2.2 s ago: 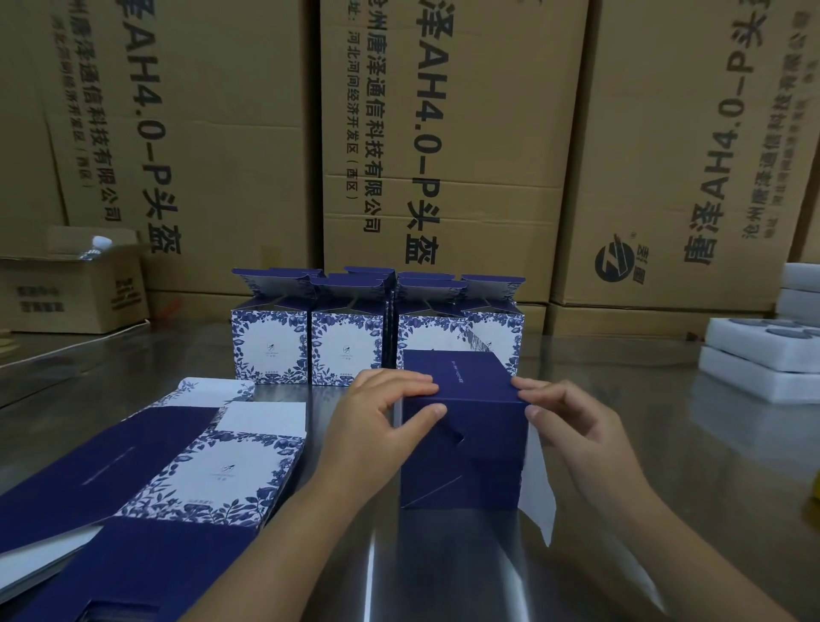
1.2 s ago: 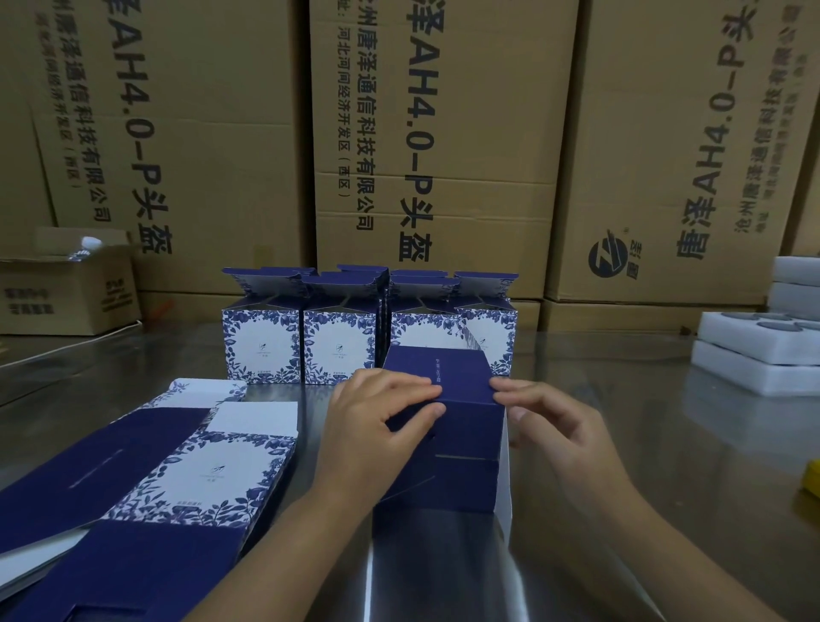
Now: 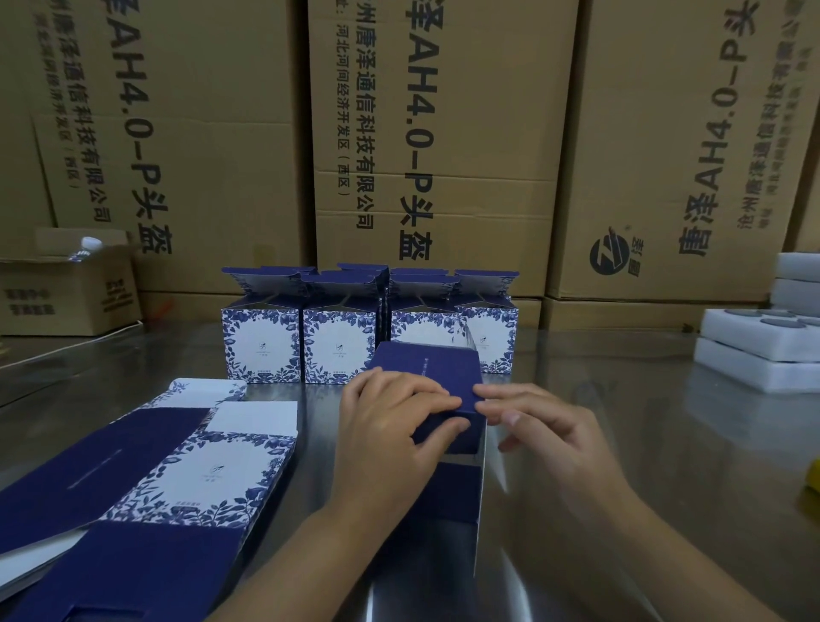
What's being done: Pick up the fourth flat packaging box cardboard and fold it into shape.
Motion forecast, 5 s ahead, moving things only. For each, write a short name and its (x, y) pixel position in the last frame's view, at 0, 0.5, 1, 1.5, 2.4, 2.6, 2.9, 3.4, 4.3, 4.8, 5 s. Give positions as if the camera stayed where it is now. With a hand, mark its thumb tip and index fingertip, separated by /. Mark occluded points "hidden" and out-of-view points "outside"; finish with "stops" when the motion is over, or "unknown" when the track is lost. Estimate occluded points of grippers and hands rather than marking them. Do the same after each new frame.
navy floral packaging box: (432, 427) (443, 421) (451, 412) (449, 418) (465, 422) (467, 423) (471, 425) (474, 422) (484, 409) (485, 415) (471, 412)
left hand: (467, 413)/(459, 402) (461, 431)/(426, 349) (463, 435)/(389, 336) (449, 427)/(423, 349) (454, 438)/(461, 362) (457, 440)/(466, 365) (459, 441)/(468, 368) (460, 445)/(466, 364) (464, 445)/(424, 351) (446, 423)/(458, 452) (423, 407)/(403, 451)
right hand: (503, 415)/(474, 416) (502, 399)/(494, 411) (496, 405)/(510, 413) (456, 460)/(479, 388) (489, 418)/(502, 366) (495, 417)/(505, 367) (501, 415)/(512, 365) (481, 427)/(505, 364) (558, 369)/(526, 351) (538, 378)/(525, 359) (522, 393)/(505, 374)

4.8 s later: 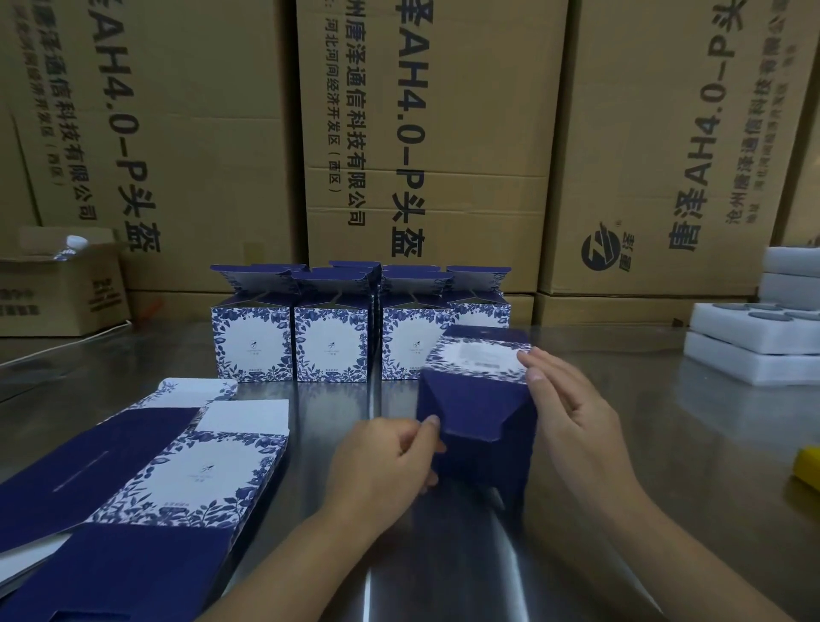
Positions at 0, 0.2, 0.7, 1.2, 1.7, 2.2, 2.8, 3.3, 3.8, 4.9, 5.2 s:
navy floral packaging box: (477, 410) (462, 408) (464, 415) (452, 430) (455, 431) (455, 432) (455, 431) (456, 429) (452, 428) stops
left hand: (437, 419)/(450, 448) (415, 403)/(395, 448) (384, 389)/(396, 361) (417, 399)/(438, 388) (443, 407)/(451, 395) (452, 413)/(459, 392) (460, 403)/(470, 396) (475, 404)/(474, 392) (470, 401)/(471, 392) (461, 403)/(459, 394) (450, 408)/(453, 394)
right hand: (529, 373)/(516, 354) (513, 388)/(497, 369) (531, 376)/(508, 366) (499, 404)/(480, 390) (472, 417)/(471, 400) (454, 421)/(454, 399) (459, 414)/(461, 408) (476, 412)/(474, 393) (474, 410)/(461, 398) (472, 412)/(470, 399) (486, 413)/(478, 396)

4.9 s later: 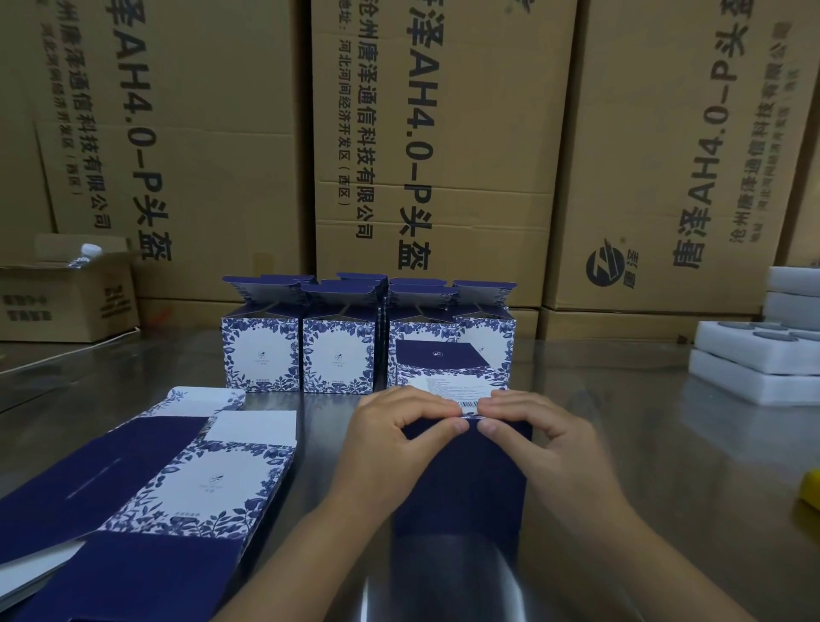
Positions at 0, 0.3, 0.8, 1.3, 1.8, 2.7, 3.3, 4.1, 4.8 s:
left hand: (469, 420)/(467, 411) (458, 424)/(461, 410) (447, 420)/(454, 401) (439, 416)/(450, 398) (440, 416)/(449, 398) (443, 432)/(448, 396) (453, 430)/(465, 409) (461, 416)/(466, 415) (451, 448)/(434, 381)
right hand: (479, 429)/(478, 416) (493, 431)/(485, 413) (500, 426)/(492, 409) (503, 423)/(494, 399) (497, 422)/(497, 404) (480, 439)/(496, 388) (476, 440)/(472, 410) (466, 422)/(467, 409) (478, 445)/(512, 376)

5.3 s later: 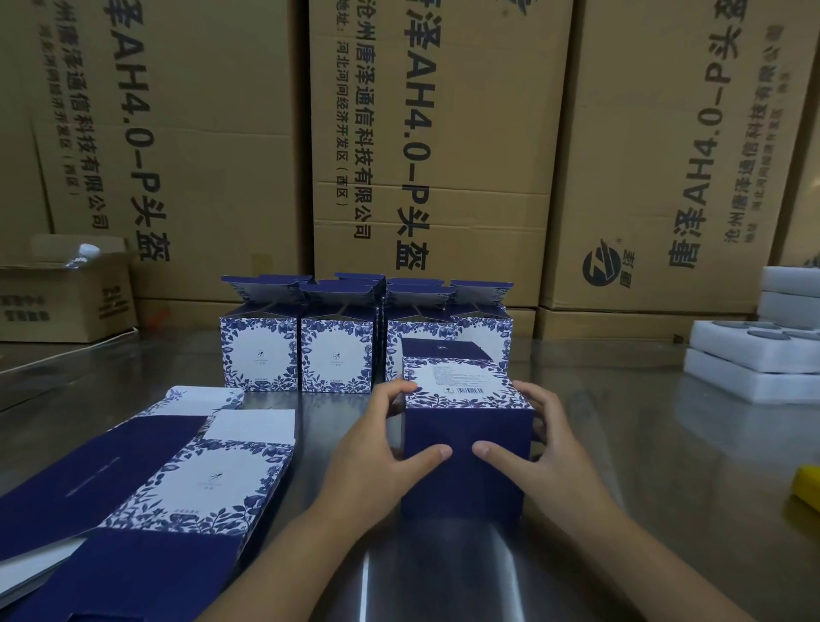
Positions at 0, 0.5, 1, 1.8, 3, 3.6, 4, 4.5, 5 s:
navy floral packaging box: (465, 430) (466, 435) (467, 436) (468, 435) (467, 399) (466, 386) (461, 389) (464, 422) (461, 424)
left hand: (451, 451)/(419, 386) (454, 457)/(428, 376) (454, 443)/(427, 386) (453, 430)/(427, 380) (401, 389)/(423, 357) (417, 402)/(427, 362) (486, 474)/(492, 402) (429, 403)/(417, 333) (399, 390)/(408, 362)
right hand: (476, 453)/(507, 381) (473, 468)/(501, 378) (471, 451)/(504, 387) (472, 439)/(508, 391) (529, 388)/(519, 358) (520, 409)/(518, 366) (529, 402)/(516, 377) (563, 386)/(538, 377) (512, 413)/(537, 373)

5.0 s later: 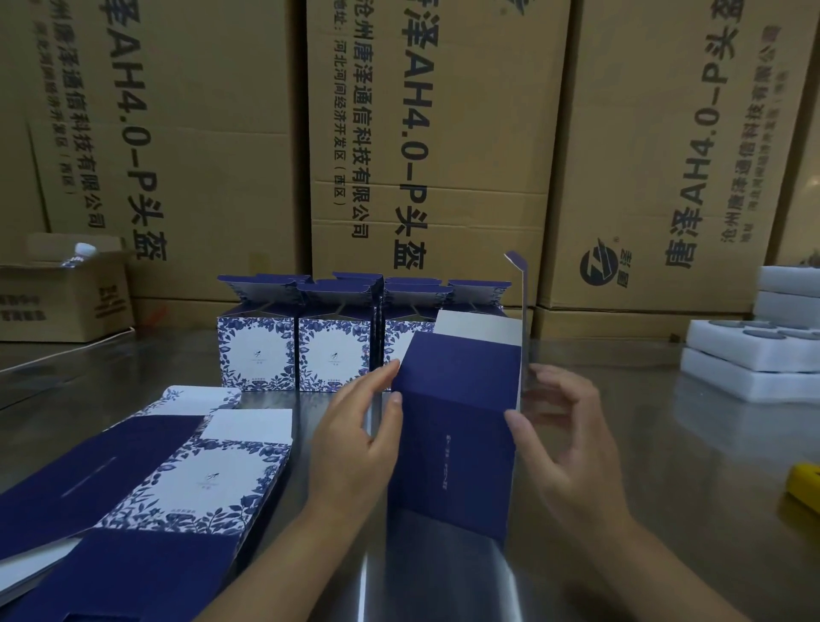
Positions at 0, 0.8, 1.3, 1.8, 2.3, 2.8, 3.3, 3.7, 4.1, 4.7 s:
navy floral packaging box: (457, 423) (460, 414) (460, 414) (459, 415) (459, 415) (461, 414) (459, 414) (461, 413) (464, 410) (461, 406)
left hand: (396, 389)/(405, 361) (399, 398)/(414, 377) (402, 395)/(414, 381) (403, 394)/(417, 386) (405, 396)/(415, 399) (420, 404)/(425, 405) (419, 404)/(422, 402) (437, 411)/(445, 399) (457, 421)/(465, 401) (457, 428)/(462, 422)
right hand: (508, 412)/(533, 372) (515, 403)/(505, 390) (519, 403)/(507, 390) (516, 407)/(504, 393) (513, 404)/(503, 402) (504, 411)/(492, 402) (499, 413)/(492, 401) (488, 417)/(482, 401) (479, 421)/(474, 408) (471, 428)/(460, 422)

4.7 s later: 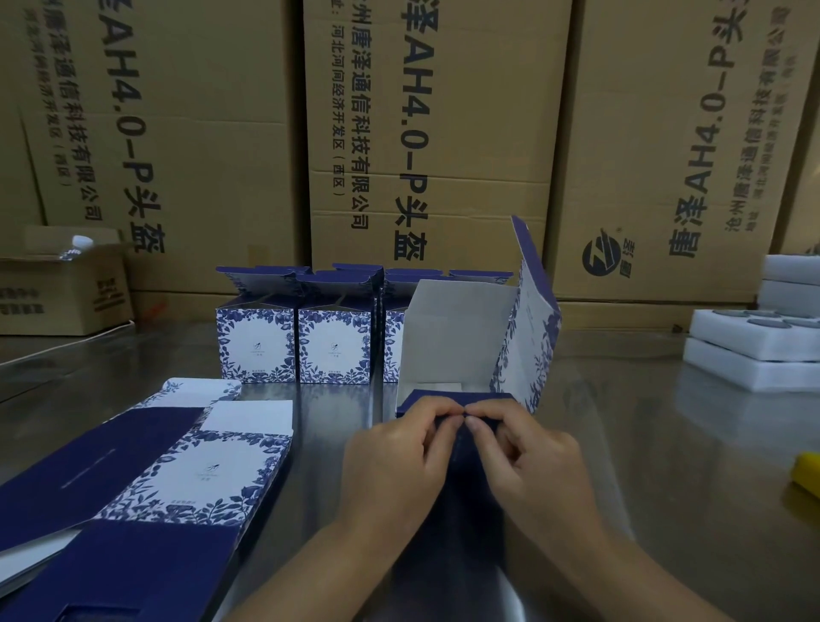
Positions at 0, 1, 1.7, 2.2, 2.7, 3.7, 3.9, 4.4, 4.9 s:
left hand: (459, 417)/(465, 412) (459, 412)/(462, 414) (447, 405)/(450, 407) (442, 405)/(445, 403) (438, 404)/(441, 407) (435, 390)/(438, 381) (432, 389)/(437, 379) (430, 387)/(440, 382) (421, 386)/(420, 386)
right hand: (474, 417)/(462, 411) (481, 416)/(468, 417) (491, 407)/(481, 411) (496, 408)/(486, 411) (489, 411)/(484, 412) (502, 399)/(485, 384) (506, 394)/(491, 379) (513, 393)/(491, 388) (528, 392)/(508, 391)

